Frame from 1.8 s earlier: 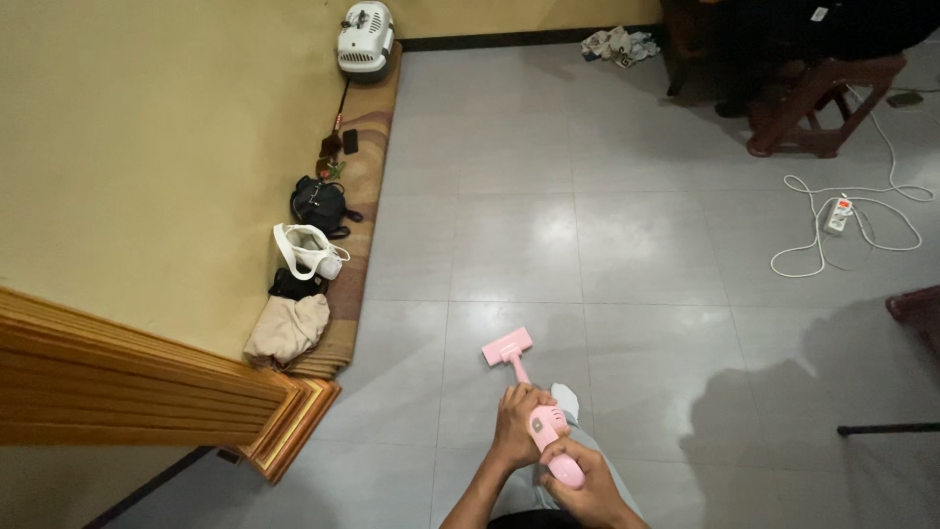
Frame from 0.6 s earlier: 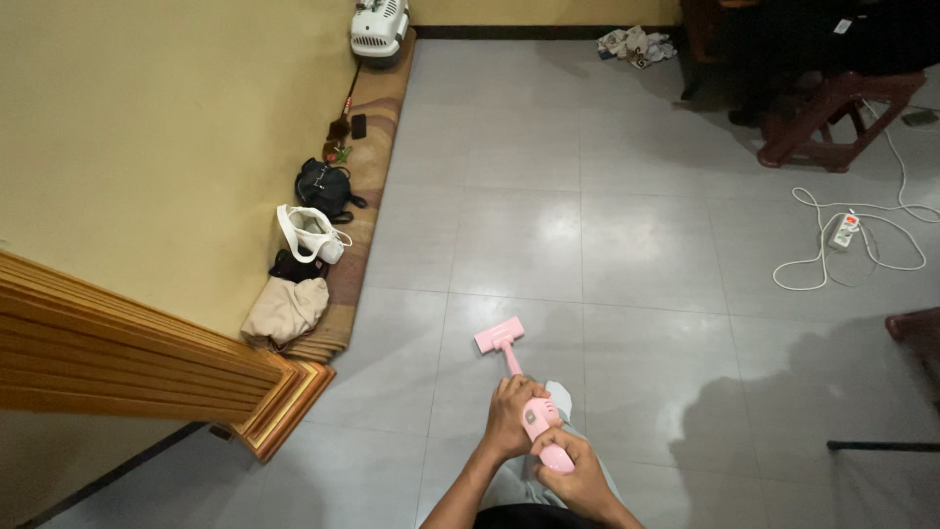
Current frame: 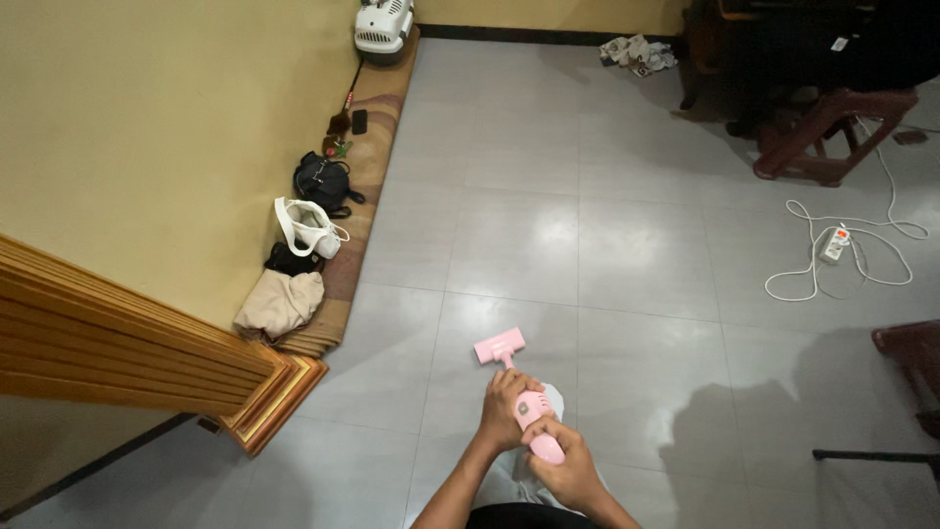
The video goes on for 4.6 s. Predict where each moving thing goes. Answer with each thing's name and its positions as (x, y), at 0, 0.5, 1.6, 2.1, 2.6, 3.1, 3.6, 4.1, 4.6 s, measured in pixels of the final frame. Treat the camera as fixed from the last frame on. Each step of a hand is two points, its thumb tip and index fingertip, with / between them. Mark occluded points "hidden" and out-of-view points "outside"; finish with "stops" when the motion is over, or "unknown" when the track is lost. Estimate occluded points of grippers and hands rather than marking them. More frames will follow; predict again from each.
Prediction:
pink stick vacuum cleaner: (521, 394) (529, 403) (543, 390) (502, 371) (427, 428) (410, 410) (401, 386) (442, 413) (445, 379)
left hand: (552, 417)/(537, 392) (559, 422)/(549, 401) (590, 414)/(582, 395) (533, 382)/(523, 380) (468, 435)/(450, 411) (441, 407)/(433, 399) (453, 407)/(443, 402) (489, 413)/(479, 410) (497, 376)/(481, 381)
right hand: (532, 459)/(530, 447) (543, 465)/(545, 453) (605, 392)/(597, 389) (551, 361)/(544, 360) (453, 524)/(433, 461) (417, 450)/(396, 444) (454, 445)/(428, 448) (468, 454)/(446, 460) (491, 424)/(483, 435)

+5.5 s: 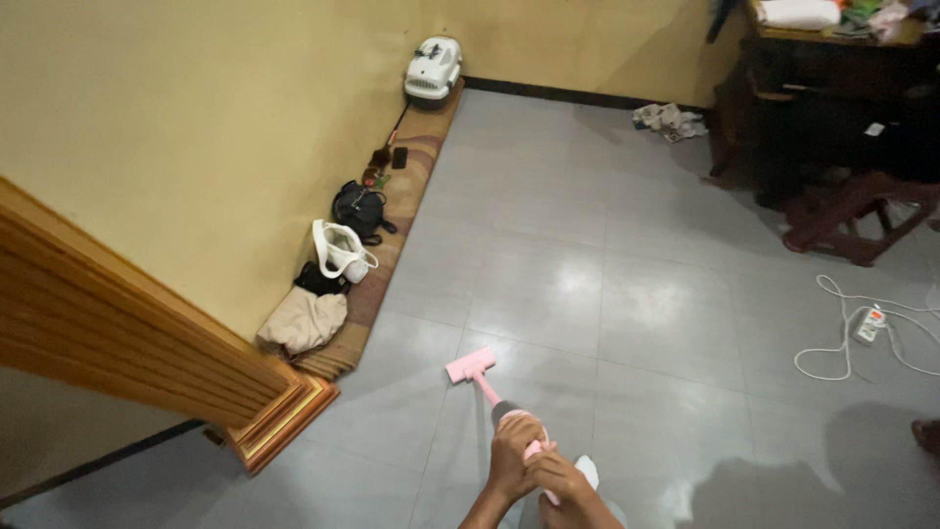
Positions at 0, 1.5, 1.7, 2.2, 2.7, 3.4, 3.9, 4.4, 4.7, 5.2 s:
pink stick vacuum cleaner: (508, 416) (501, 443) (496, 439) (469, 425) (485, 439) (499, 457) (463, 445) (464, 444) (466, 450) (443, 432)
left hand: (555, 445)/(537, 443) (543, 457)/(533, 446) (543, 454)/(530, 438) (523, 450)/(510, 443) (512, 450)/(498, 433) (528, 470)/(518, 431) (488, 454)/(472, 430) (496, 452)/(483, 437) (494, 445)/(482, 433) (484, 451)/(465, 441)
right hand: (549, 494)/(530, 484) (547, 483)/(518, 464) (532, 476)/(513, 459) (500, 486)/(498, 473) (503, 494)/(481, 478) (526, 519)/(504, 503) (489, 501)/(471, 487) (503, 510)/(481, 497) (489, 503)/(467, 484) (480, 517)/(460, 513)

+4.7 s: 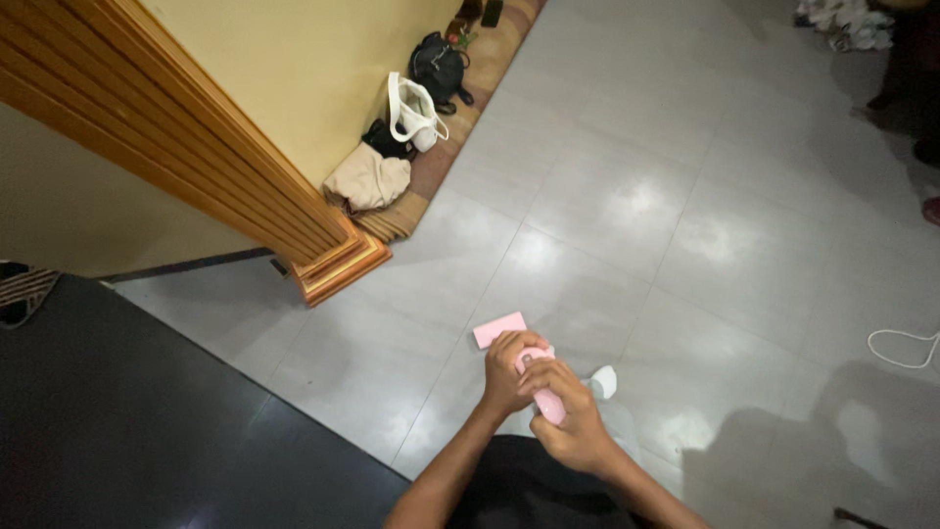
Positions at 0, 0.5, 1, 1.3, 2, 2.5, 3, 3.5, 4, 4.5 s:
pink stick vacuum cleaner: (526, 360) (500, 336) (521, 369) (505, 360) (410, 358) (351, 352) (318, 354) (310, 369) (282, 366) (250, 378)
left hand: (552, 361)/(541, 347) (536, 363)/(519, 350) (550, 388)/(539, 369) (540, 365)/(531, 355) (463, 392)/(458, 382) (407, 367)/(392, 357) (360, 368)/(350, 358) (356, 386)/(348, 374) (319, 375)/(311, 359) (281, 379)/(270, 371)
right hand: (543, 416)/(526, 393) (523, 421)/(506, 414) (539, 433)/(522, 415) (548, 400)/(526, 363) (466, 431)/(455, 389) (411, 413)/(415, 375) (376, 448)/(367, 392) (373, 420)/(368, 384) (321, 404)/(310, 376) (285, 421)/(271, 397)

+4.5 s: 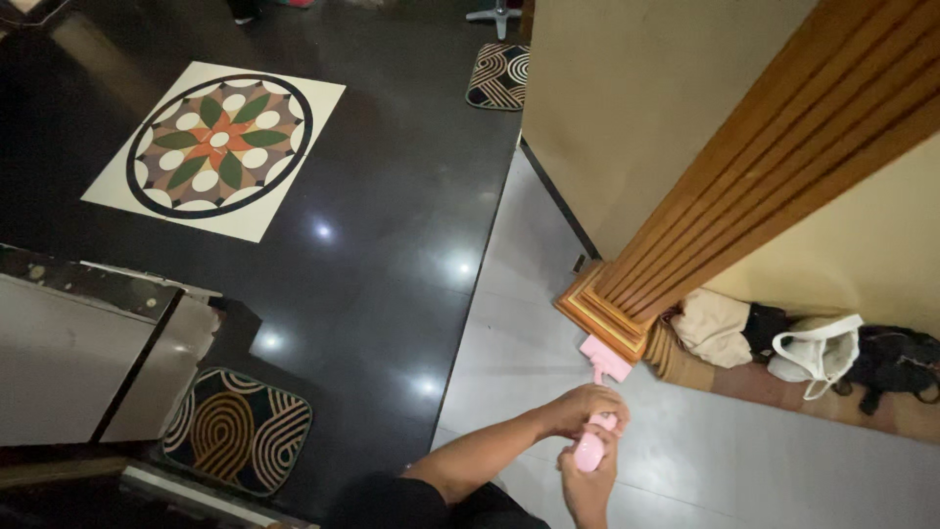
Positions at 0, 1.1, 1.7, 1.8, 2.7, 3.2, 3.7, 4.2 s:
pink stick vacuum cleaner: (601, 403) outside (572, 435) (565, 429) (678, 495) outside outside outside
left hand: (611, 439)/(617, 427) outside (578, 475)/(582, 443) (564, 462)/(576, 426) outside/(667, 528) outside outside outside
right hand: (568, 450)/(588, 429) outside (576, 440)/(574, 438) (564, 431)/(562, 431) outside outside outside outside

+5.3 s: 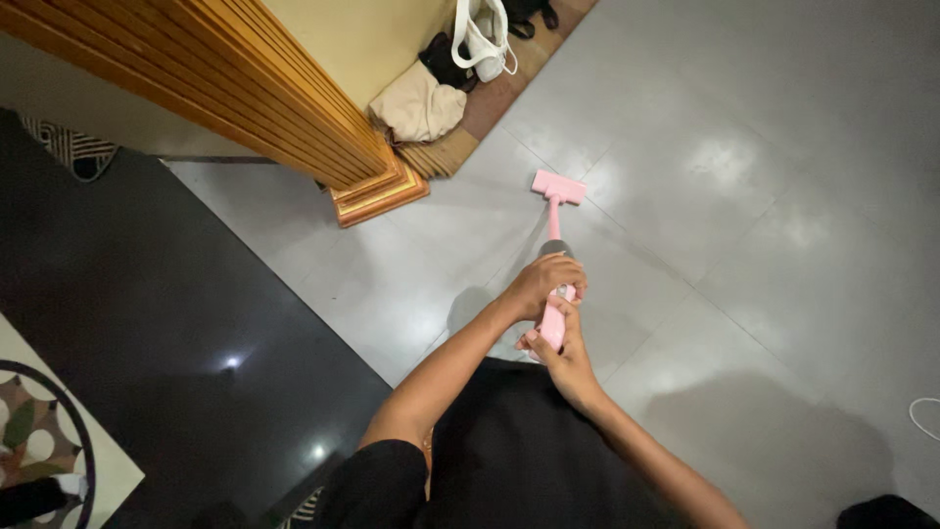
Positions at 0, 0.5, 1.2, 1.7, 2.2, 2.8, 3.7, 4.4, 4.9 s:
pink stick vacuum cleaner: (555, 256) (570, 170) outside outside outside outside outside outside outside
left hand: (573, 304)/(574, 293) (579, 212)/(579, 202) (679, 29)/(684, 18) outside outside outside outside outside outside
right hand: (533, 335)/(548, 300) (537, 227)/(552, 197) (643, 28)/(658, 13) outside outside outside outside outside outside

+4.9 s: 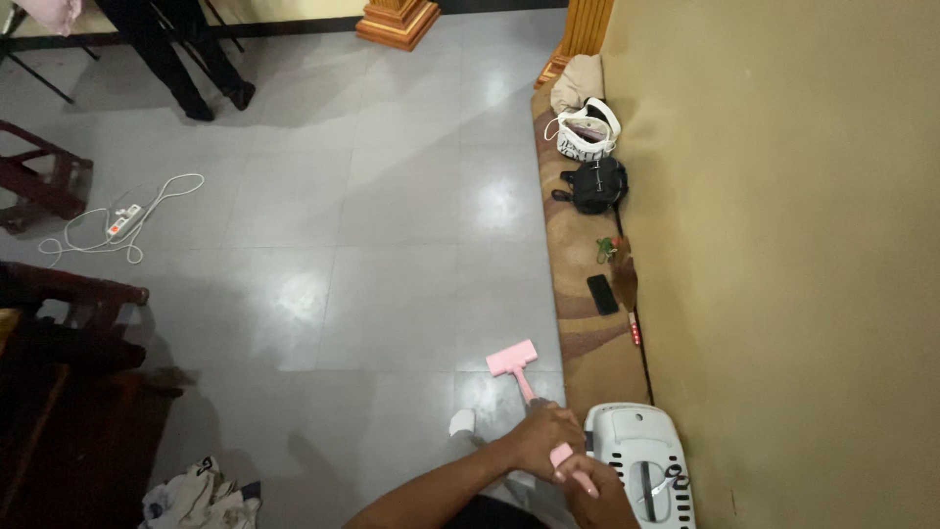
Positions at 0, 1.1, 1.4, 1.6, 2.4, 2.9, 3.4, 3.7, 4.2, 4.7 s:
pink stick vacuum cleaner: (540, 411) (534, 428) (530, 430) (524, 421) (526, 418) (529, 420) (525, 430) (522, 439) (520, 432) (550, 446)
left hand: (567, 477)/(579, 456) (554, 463)/(565, 443) (544, 475)/(553, 452) (543, 481)/(548, 457) (549, 462)/(552, 441) (557, 471)/(566, 449) (555, 475)/(563, 456) (545, 478)/(554, 456) (544, 463)/(544, 452) (569, 494)/(577, 471)
right hand: (565, 479)/(562, 485) (548, 455)/(544, 461) (533, 461)/(531, 463) (521, 469)/(522, 470) (525, 456)/(526, 459) (541, 469)/(541, 467) (534, 468)/(535, 470) (524, 476)/(524, 474) (520, 479)/(519, 484) (551, 492)/(549, 494)

